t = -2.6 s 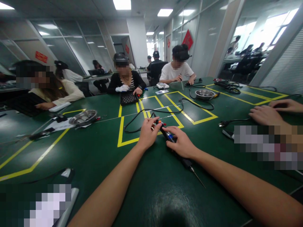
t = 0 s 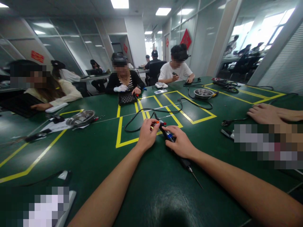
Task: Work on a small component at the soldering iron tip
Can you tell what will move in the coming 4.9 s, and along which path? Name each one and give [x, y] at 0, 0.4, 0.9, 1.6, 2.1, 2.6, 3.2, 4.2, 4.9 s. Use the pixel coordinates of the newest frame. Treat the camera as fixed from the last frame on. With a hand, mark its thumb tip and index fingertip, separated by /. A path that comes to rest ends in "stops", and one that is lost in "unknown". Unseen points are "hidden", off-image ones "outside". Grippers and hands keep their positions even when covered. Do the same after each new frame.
black corded soldering-iron-like tool: [174, 144] [173, 142] [174, 144] [188, 130] [175, 142] [174, 145] [174, 143] [187, 130] [175, 142]
left hand: [159, 124]/[159, 122] [156, 121]/[155, 122] [158, 121]/[160, 123] [154, 125]/[152, 122] [145, 121]/[145, 122] [159, 123]/[161, 121] [159, 123]/[158, 123] [155, 126]/[155, 125] [153, 122]/[153, 120]
right hand: [168, 141]/[162, 127] [168, 141]/[162, 127] [168, 142]/[161, 128] [181, 121]/[183, 115] [167, 137]/[165, 123] [167, 143]/[160, 129] [168, 141]/[162, 128] [181, 121]/[183, 116] [166, 138]/[164, 125]

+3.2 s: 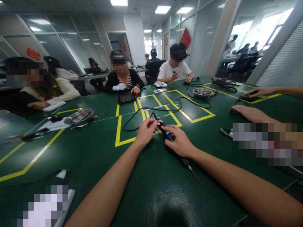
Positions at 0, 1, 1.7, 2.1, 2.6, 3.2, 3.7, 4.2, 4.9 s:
black corded soldering-iron-like tool: [173, 142] [186, 130] [174, 141] [173, 143] [172, 142] [172, 142] [172, 142] [171, 144] [185, 130]
right hand: [167, 140]/[161, 127] [181, 120]/[182, 116] [165, 137]/[163, 124] [164, 142]/[160, 128] [165, 141]/[161, 127] [165, 141]/[160, 127] [165, 142]/[159, 128] [163, 145]/[158, 127] [179, 122]/[180, 117]

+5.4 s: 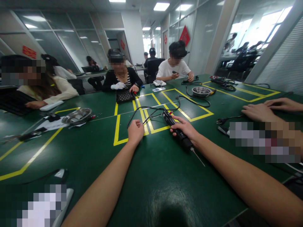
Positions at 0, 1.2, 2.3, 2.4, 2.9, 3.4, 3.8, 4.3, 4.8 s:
black corded soldering-iron-like tool: [179, 132] [171, 141] [171, 142] [171, 141] [171, 141] [170, 142] stops
small thin metal piece: [142, 124] [151, 126] hidden hidden hidden hidden hidden hidden hidden
left hand: [143, 124]/[141, 122] [156, 123]/[155, 122] [155, 122]/[154, 124] [155, 122]/[154, 124] [157, 122]/[154, 124] [155, 123]/[158, 125] stops
right hand: [172, 127]/[171, 117] [166, 142]/[159, 127] [166, 141]/[159, 126] [166, 142]/[159, 126] [166, 142]/[159, 127] [165, 142]/[157, 127] [163, 143]/[157, 127] [165, 130]/[162, 125] [161, 139]/[157, 127]

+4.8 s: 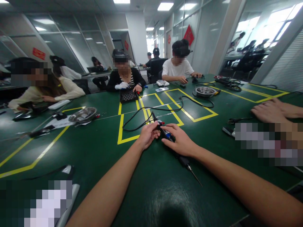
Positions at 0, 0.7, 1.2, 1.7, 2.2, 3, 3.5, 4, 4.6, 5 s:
black corded soldering-iron-like tool: [172, 142] [171, 141] [171, 140] [172, 140] [172, 140] [190, 127] [184, 131] [174, 139] stops
small thin metal piece: hidden hidden hidden hidden hidden [154, 123] [143, 123] [154, 124] [154, 125] [155, 127]
left hand: [158, 121]/[161, 125] [156, 122]/[159, 123] [156, 122]/[158, 124] [157, 121]/[159, 124] [158, 121]/[158, 124] [158, 125]/[157, 122] [145, 123]/[145, 122] [161, 121]/[160, 115] [159, 121]/[158, 120] [160, 124]/[160, 119]
right hand: [164, 138]/[161, 126] [167, 132]/[163, 125] [164, 142]/[158, 126] [163, 140]/[157, 124] [163, 141]/[157, 125] [184, 117]/[183, 113] [176, 124]/[176, 115] [166, 140]/[162, 124] stops

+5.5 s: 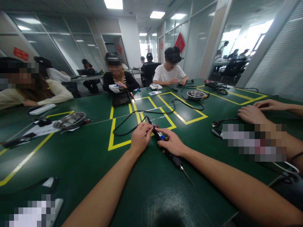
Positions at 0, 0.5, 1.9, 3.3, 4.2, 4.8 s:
small thin metal piece: [146, 133] [147, 133] hidden [139, 126] [145, 129] [145, 132]
left hand: [152, 129]/[153, 128] [153, 130]/[154, 128] [151, 127]/[154, 127] [141, 126]/[141, 123] [150, 127]/[149, 127] [151, 129]/[151, 128]
right hand: [159, 143]/[154, 129] [159, 144]/[155, 129] [161, 145]/[152, 130] [161, 138]/[159, 124] [157, 145]/[153, 130] [158, 145]/[153, 130]

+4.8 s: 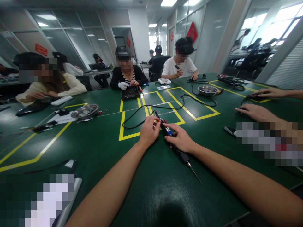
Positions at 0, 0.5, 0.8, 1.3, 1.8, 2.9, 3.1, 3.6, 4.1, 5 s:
black corded soldering-iron-like tool: [173, 139] [173, 139] [173, 140] [173, 140] [176, 141] [176, 141] [177, 141] [176, 140] [187, 126] [178, 134]
small thin metal piece: [154, 125] [154, 127] [154, 126] [151, 122] hidden hidden hidden hidden [156, 120] [144, 118]
left hand: [160, 123]/[160, 121] [160, 124]/[160, 123] [159, 123]/[160, 123] [159, 120]/[157, 120] [161, 121]/[163, 122] [162, 122]/[162, 122] [159, 120]/[162, 121] [161, 121]/[163, 122] [158, 120]/[159, 122] [147, 117]/[147, 116]
right hand: [166, 138]/[162, 124] [166, 138]/[162, 124] [166, 139]/[162, 124] [168, 139]/[161, 124] [170, 140]/[162, 125] [170, 140]/[161, 126] [170, 139]/[162, 125] [170, 139]/[162, 125] [183, 118]/[184, 113] [171, 131]/[168, 119]

